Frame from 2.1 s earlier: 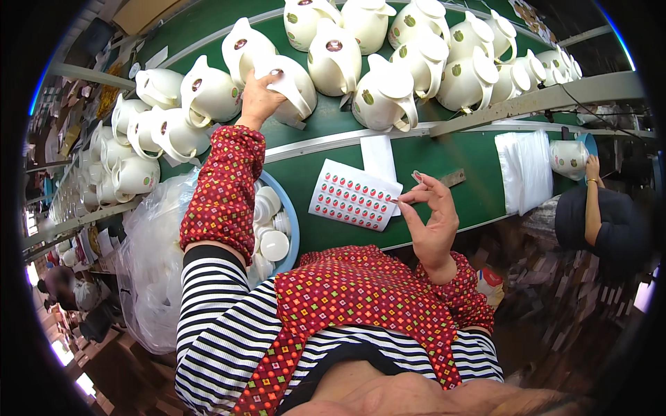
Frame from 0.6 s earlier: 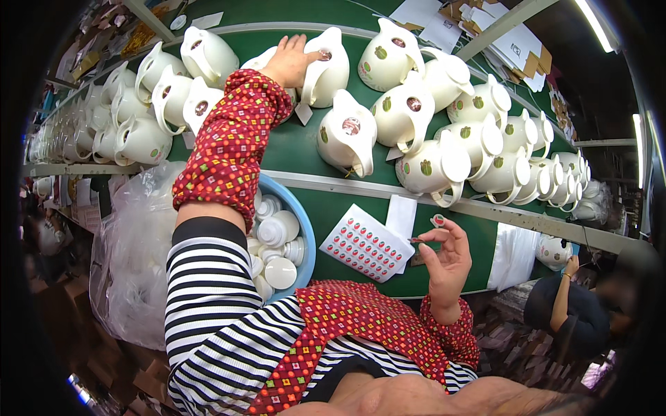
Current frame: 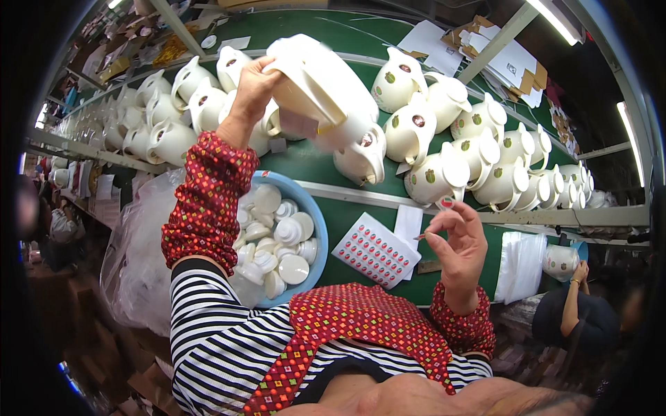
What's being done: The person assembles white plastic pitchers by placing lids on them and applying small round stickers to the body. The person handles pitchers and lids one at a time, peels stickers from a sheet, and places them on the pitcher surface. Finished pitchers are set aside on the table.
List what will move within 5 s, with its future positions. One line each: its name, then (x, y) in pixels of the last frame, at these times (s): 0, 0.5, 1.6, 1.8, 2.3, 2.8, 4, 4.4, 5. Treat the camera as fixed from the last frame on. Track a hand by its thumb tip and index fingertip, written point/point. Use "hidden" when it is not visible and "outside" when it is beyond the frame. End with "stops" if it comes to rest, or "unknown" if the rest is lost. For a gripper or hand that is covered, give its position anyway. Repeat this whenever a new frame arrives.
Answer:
white pitcher with green motifs: (325, 92) (355, 258) (358, 263) (354, 256) (305, 177) (291, 172) (370, 92) stops
white pitcher with green motifs: (398, 81) (398, 81) (398, 81) (398, 81) (405, 85) (406, 86) (458, 128) (389, 257) (371, 268)
small round red-green sticker: (420, 237) (377, 303) (367, 304) (364, 294) hidden hidden hidden hidden hidden
small round red-green sticker: (445, 203) (389, 252) (394, 236) (395, 233) hidden hidden (572, 112) (458, 198) (438, 309)
left hand: (293, 69)/(296, 69) (354, 208)/(360, 213) (351, 214)/(358, 220) (342, 208)/(346, 214) (306, 196)/(291, 181) (289, 196)/(268, 173) (434, 177)/(433, 74) (380, 231)/(377, 206) (365, 220)/(378, 225)
right hand: (424, 238)/(445, 201) (381, 305)/(389, 254) (361, 299)/(402, 238) (363, 308)/(401, 230) (429, 97)/(443, 59) (416, 68)/(432, 44) (510, 173)/(567, 123) (414, 297)/(462, 202) (429, 339)/(430, 311)

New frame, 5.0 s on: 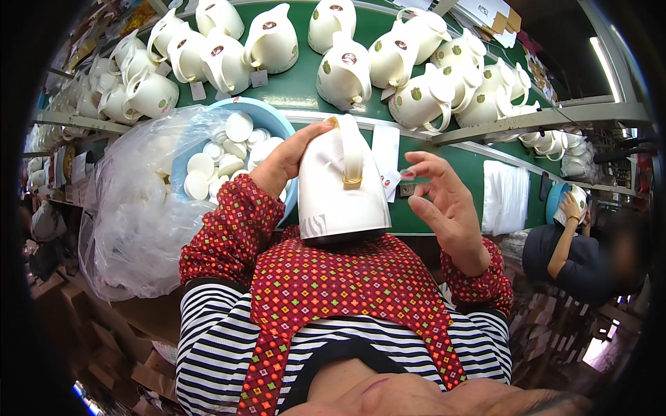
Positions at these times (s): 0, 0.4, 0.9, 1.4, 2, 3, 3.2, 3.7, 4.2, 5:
white pitcher with green motifs: (341, 182) (340, 184) (335, 184) (333, 188) (298, 126) (290, 113) (287, 110) (306, 85) stops
white pitcher with green motifs: (425, 31) (425, 31) (425, 31) (425, 31) (421, 34) (424, 13) (424, 8) outside (369, 110) (351, 117)
small round red-green sticker: (408, 175) (367, 210) (357, 213) (354, 224) (336, 151) hidden hidden hidden hidden hidden
left hand: (330, 124)/(344, 132) (330, 124)/(343, 136) (321, 124)/(334, 136) (318, 124)/(332, 136) (264, 112)/(255, 105) (264, 92)/(245, 93) (265, 90)/(245, 89) (304, 92)/(288, 69) (253, 121)/(246, 111) (353, 162)/(335, 104)
right hand: (406, 212)/(401, 178) (365, 221)/(366, 214) (356, 223)/(360, 213) (340, 236)/(371, 159) (425, 23)/(433, 11) (448, 15)/(448, 10) (448, 9)/(448, 6) outside (404, 118)/(401, 105) (340, 140)/(339, 134)

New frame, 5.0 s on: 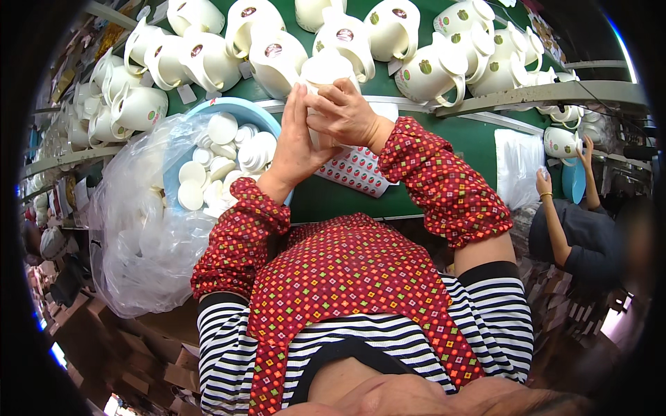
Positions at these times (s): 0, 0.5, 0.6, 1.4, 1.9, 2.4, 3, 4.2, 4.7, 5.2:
white pitcher with green motifs: (327, 99) (320, 126) (322, 130) (324, 128) (324, 128) (324, 128) (324, 128) (324, 128) (334, 122) (347, 160)
sheet of round red-green stickers: (356, 171) (356, 169) (355, 167) (401, 163) (397, 178) (388, 177) (386, 182) (367, 170) (382, 168) (417, 191)
round white lid: (327, 71) (319, 118) (321, 123) (324, 124) (324, 124) (324, 124) (324, 124) (324, 124) (332, 108) (329, 103)
left hand: (340, 148)/(305, 87) (322, 166)/(308, 167) (325, 170)/(309, 164) (356, 191)/(355, 164) (370, 174)/(367, 134) (361, 191)/(357, 159) (353, 173)/(356, 172) (334, 171)/(319, 159) (338, 149)/(339, 151) (341, 112)/(349, 105)
right hand: (320, 126)/(318, 120) (384, 161)/(398, 135) (382, 171)/(401, 147) (442, 166)/(444, 155) (453, 190)/(452, 172) (437, 190)/(438, 166) (439, 184)/(438, 180) (372, 166)/(371, 130) (381, 138)/(391, 104) (381, 244)/(364, 238)

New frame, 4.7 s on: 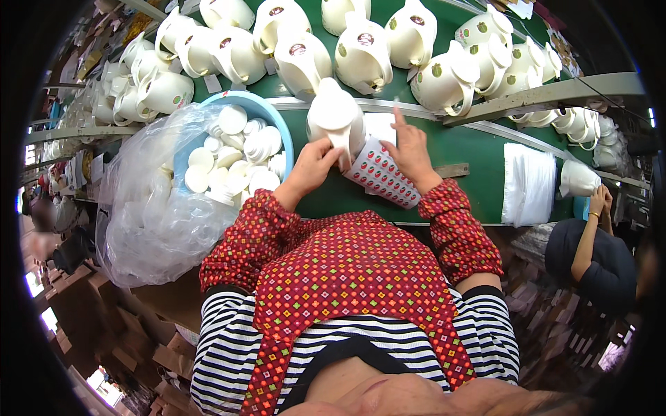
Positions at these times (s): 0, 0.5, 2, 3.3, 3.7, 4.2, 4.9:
white pitcher with green motifs: (335, 123) (338, 158) (347, 138) (459, 14) (451, 9) stops
white pitcher with green motifs: (410, 34) (410, 34) (410, 34) (410, 34) (410, 34) (415, 29) (409, 11)
sheet of round red-green stickers: (383, 175) (401, 191) (401, 191) (401, 194) (393, 192) stops
round white lid: (333, 108) (323, 100) (349, 66) (465, 4) outside stops
left hand: (337, 150)/(339, 153) (336, 110)/(346, 104) (346, 101)/(369, 92) (479, 22)/(465, 21) (323, 59)/(293, 41) (338, 85)/(325, 89) (320, 89)/(314, 89)
right hand: (385, 144)/(396, 109) (357, 243)/(341, 235) (358, 209)/(391, 144) (418, 214)/(421, 209) (435, 83)/(445, 74) (420, 36)/(429, 41) (372, 53)/(374, 59)

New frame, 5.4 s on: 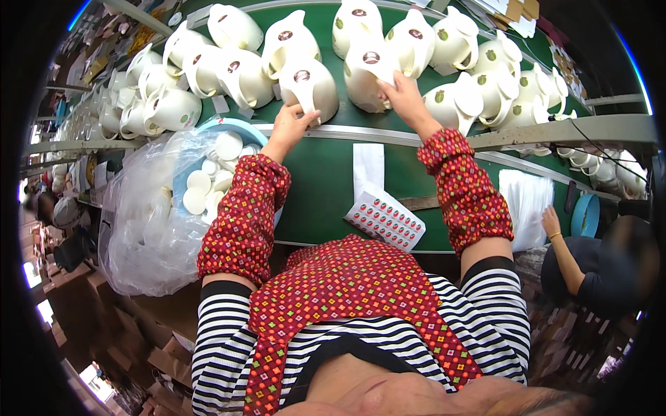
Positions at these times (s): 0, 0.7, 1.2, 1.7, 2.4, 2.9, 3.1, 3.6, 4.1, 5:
white pitcher with green motifs: (308, 88) (331, 91) stops
round white lid: hidden hidden (255, 155) (373, 103) (409, 69) (408, 67) (415, 73) (408, 68) (396, 61) (396, 61)
round white lid: hidden hidden (244, 143) (245, 151) (254, 151) (252, 151) (250, 150) (248, 153) (343, 96) (440, 34)
round white lid: hidden hidden hidden hidden hidden hidden hidden hidden (320, 139) (343, 188)
left hand: (317, 113)/(314, 114) (271, 151)/(261, 142) (251, 149)/(234, 136) (252, 154)/(234, 148) (260, 153)/(243, 147) (259, 153)/(253, 147) (256, 153)/(248, 147) (251, 155)/(254, 145) (334, 89)/(347, 108) (353, 179)/(371, 192)
right hand: (377, 80)/(376, 83) (315, 153)/(314, 129) (267, 175)/(257, 163) (356, 112)/(377, 99) (414, 81)/(402, 52) (413, 85)/(403, 46) (414, 86)/(411, 49) (391, 71)/(422, 62) (344, 124)/(316, 66) (450, 51)/(427, 23)

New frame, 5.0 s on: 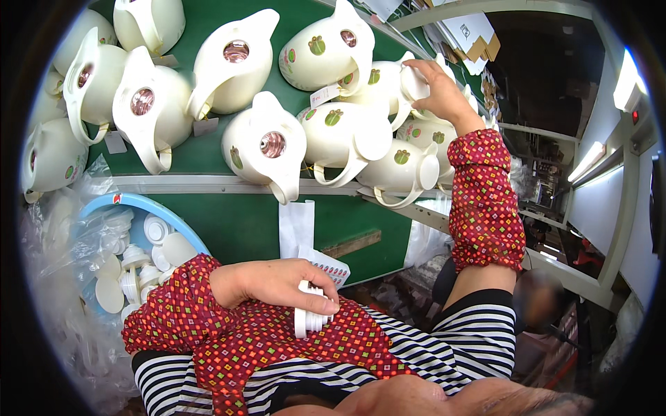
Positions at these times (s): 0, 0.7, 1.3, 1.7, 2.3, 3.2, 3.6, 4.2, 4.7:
white pitcher with green motifs: (327, 54) (327, 54) (327, 54) (327, 54) (327, 54) (325, 51) (328, 51) (326, 47) (325, 69)
round white lid: (311, 309) (289, 292) (276, 222) (308, 119) (370, 35) (360, 36) (358, 34) (362, 36) (358, 46)
left hand: (329, 310)/(337, 305) (305, 279)/(321, 278) (260, 194)/(290, 194) (303, 109)/(316, 108) (356, 101)/(338, 68) (346, 109)/(345, 74) (345, 112)/(343, 78) (342, 84)/(350, 66) (197, 246)/(194, 235)
right hand: (416, 106)/(405, 64) (413, 102)/(420, 63) (397, 78)/(422, 73) (381, 74)/(400, 37) (372, 57)/(375, 10) (361, 46)/(379, 18) (369, 61)/(355, 17) (340, 32)/(388, 33) (246, 255)/(238, 234)

